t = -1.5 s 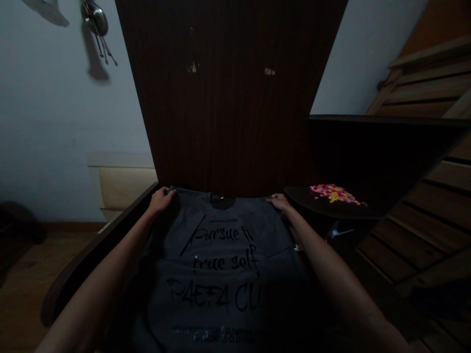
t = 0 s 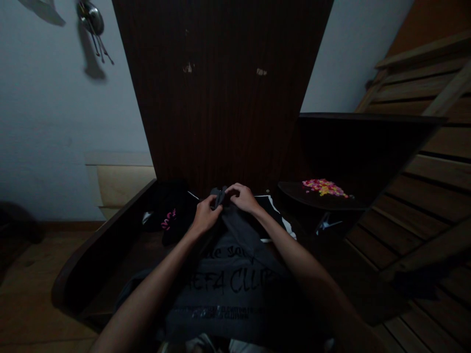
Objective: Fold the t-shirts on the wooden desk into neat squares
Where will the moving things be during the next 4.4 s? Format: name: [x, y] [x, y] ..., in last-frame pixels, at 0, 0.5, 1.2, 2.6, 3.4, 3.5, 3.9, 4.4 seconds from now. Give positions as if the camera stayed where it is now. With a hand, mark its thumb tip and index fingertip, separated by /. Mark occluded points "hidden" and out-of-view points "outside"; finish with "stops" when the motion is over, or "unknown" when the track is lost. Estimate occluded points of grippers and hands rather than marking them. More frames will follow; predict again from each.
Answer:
dark grey printed t-shirt: [224, 275] [221, 273] [219, 278] [214, 223] [217, 238] stops
left hand: [220, 206]/[223, 200] [217, 202]/[213, 196] [223, 224]/[224, 223] [202, 184]/[195, 189] [206, 211]/[201, 209] [206, 213]/[203, 208] [214, 206]/[216, 198] [217, 204]/[214, 203]
right hand: [231, 199]/[223, 194] [219, 199]/[219, 197] [222, 181]/[225, 184] [253, 171]/[260, 179] [262, 226]/[267, 222] [262, 225]/[266, 219] [244, 208]/[241, 201] [247, 204]/[246, 205]

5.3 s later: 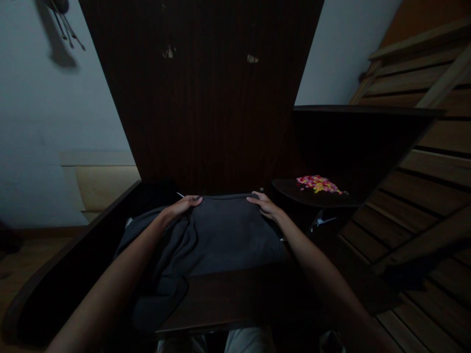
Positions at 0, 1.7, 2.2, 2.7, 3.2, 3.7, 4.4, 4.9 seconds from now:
dark grey printed t-shirt: [210, 238] [200, 242] [201, 242] [199, 241] [207, 225] [217, 235] [210, 237] [212, 235]
left hand: [207, 198]/[207, 206] [157, 215]/[146, 215] [149, 224]/[138, 226] [148, 218]/[144, 220] [156, 197]/[147, 203] [158, 225]/[145, 223] [142, 243]/[138, 247] [122, 236]/[127, 225]
right hand: [244, 199]/[247, 201] [230, 211]/[228, 204] [243, 207]/[247, 204] [254, 223]/[249, 213] [269, 208]/[268, 206] [278, 230]/[276, 229] [253, 225]/[253, 214] [235, 227]/[236, 217]

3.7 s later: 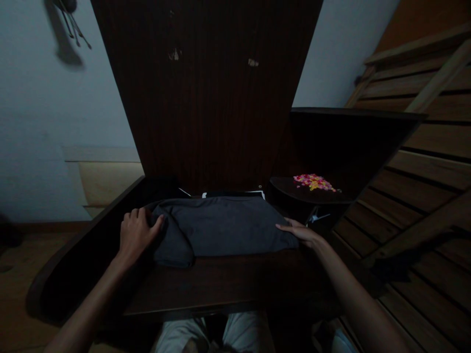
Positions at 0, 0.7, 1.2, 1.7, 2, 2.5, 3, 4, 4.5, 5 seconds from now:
dark grey printed t-shirt: [217, 227] [211, 229] [212, 228] [212, 227] [206, 220] [212, 224] [232, 226] [235, 227] [231, 225] [225, 227]
left hand: [162, 217]/[150, 215] [147, 234]/[143, 237] [128, 227]/[132, 217] [127, 225]/[130, 224] [110, 192]/[110, 186] [152, 174]/[137, 163] [210, 199]/[206, 190] [182, 245]/[167, 227] [183, 247]/[181, 234] [185, 249]/[183, 242]
right hand: [275, 224]/[273, 223] [251, 219]/[251, 209] [234, 221]/[235, 212] [235, 221]/[235, 211] [235, 222]/[235, 212] [235, 221]/[235, 212] [196, 218]/[200, 219] [191, 213]/[196, 211] [185, 181]/[189, 181] [171, 164]/[173, 165]

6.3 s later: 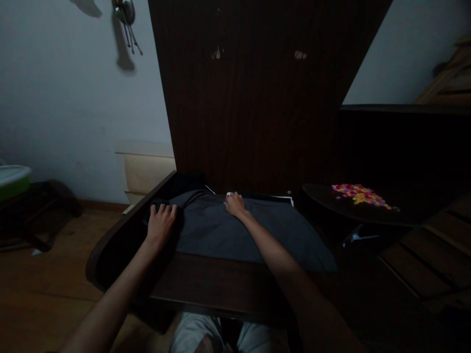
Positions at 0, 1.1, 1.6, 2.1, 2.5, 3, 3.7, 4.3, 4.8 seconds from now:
dark grey printed t-shirt: [234, 233] [230, 232] [231, 232] [231, 231] [231, 231] [231, 229] [229, 232] [236, 230] [254, 231]
left hand: [169, 218]/[175, 211] [168, 188]/[169, 184] [171, 170]/[167, 175] [177, 175]/[168, 176] [175, 175]/[168, 178] [171, 169]/[165, 171] [179, 175]/[175, 160] [202, 175]/[197, 173] [241, 191]/[243, 188]
right hand: [224, 203]/[226, 201] [226, 201]/[228, 198] [227, 200]/[229, 198] [227, 199]/[231, 196] [228, 199]/[234, 199] [236, 200]/[243, 198] [209, 209]/[208, 199] [215, 187]/[207, 187] [241, 190]/[241, 189]

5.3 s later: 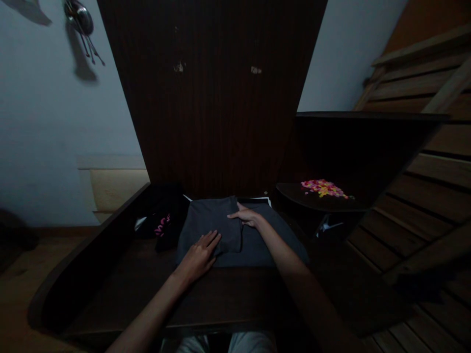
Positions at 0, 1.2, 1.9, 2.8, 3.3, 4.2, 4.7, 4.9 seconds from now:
left hand: [211, 256]/[222, 236] [249, 254]/[247, 253] [225, 270]/[232, 256] [182, 261]/[198, 243] [189, 265]/[207, 246] [205, 233]/[202, 233] [215, 237]/[212, 225] [215, 241]/[213, 217]
right hand: [225, 213]/[227, 205] [238, 202]/[238, 202] [238, 209]/[244, 211] [239, 216]/[240, 204] [262, 220]/[263, 209] [268, 221]/[273, 218] [269, 222]/[271, 214] [270, 218]/[271, 215]

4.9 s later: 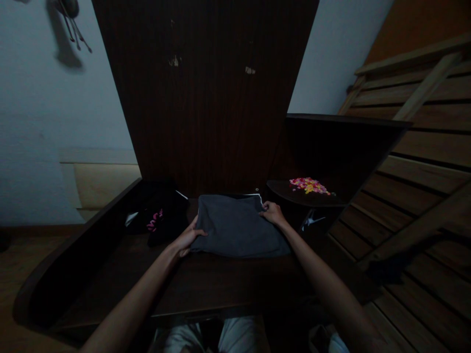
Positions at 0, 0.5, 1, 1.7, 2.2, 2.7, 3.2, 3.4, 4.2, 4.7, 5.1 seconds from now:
dark grey printed t-shirt: [235, 227] [224, 218] [219, 228] [219, 229] [219, 229] [221, 229] stops
left hand: [208, 235]/[206, 213] [191, 226]/[189, 204] [185, 240]/[178, 222] [184, 243]/[180, 231] [184, 244]/[182, 232] [189, 258]/[187, 232] [176, 257]/[189, 239] [175, 260]/[190, 241] [179, 263]/[191, 247] [191, 225]/[185, 216] [191, 229]/[191, 213]
right hand: [260, 214]/[261, 210] [255, 199]/[257, 195] [247, 215]/[250, 208] [245, 221]/[250, 226] [242, 228]/[243, 225] [251, 234]/[254, 228] [245, 219]/[246, 206] [252, 218]/[249, 204] [255, 222]/[257, 212] [248, 218]/[249, 216] [250, 222]/[248, 214]

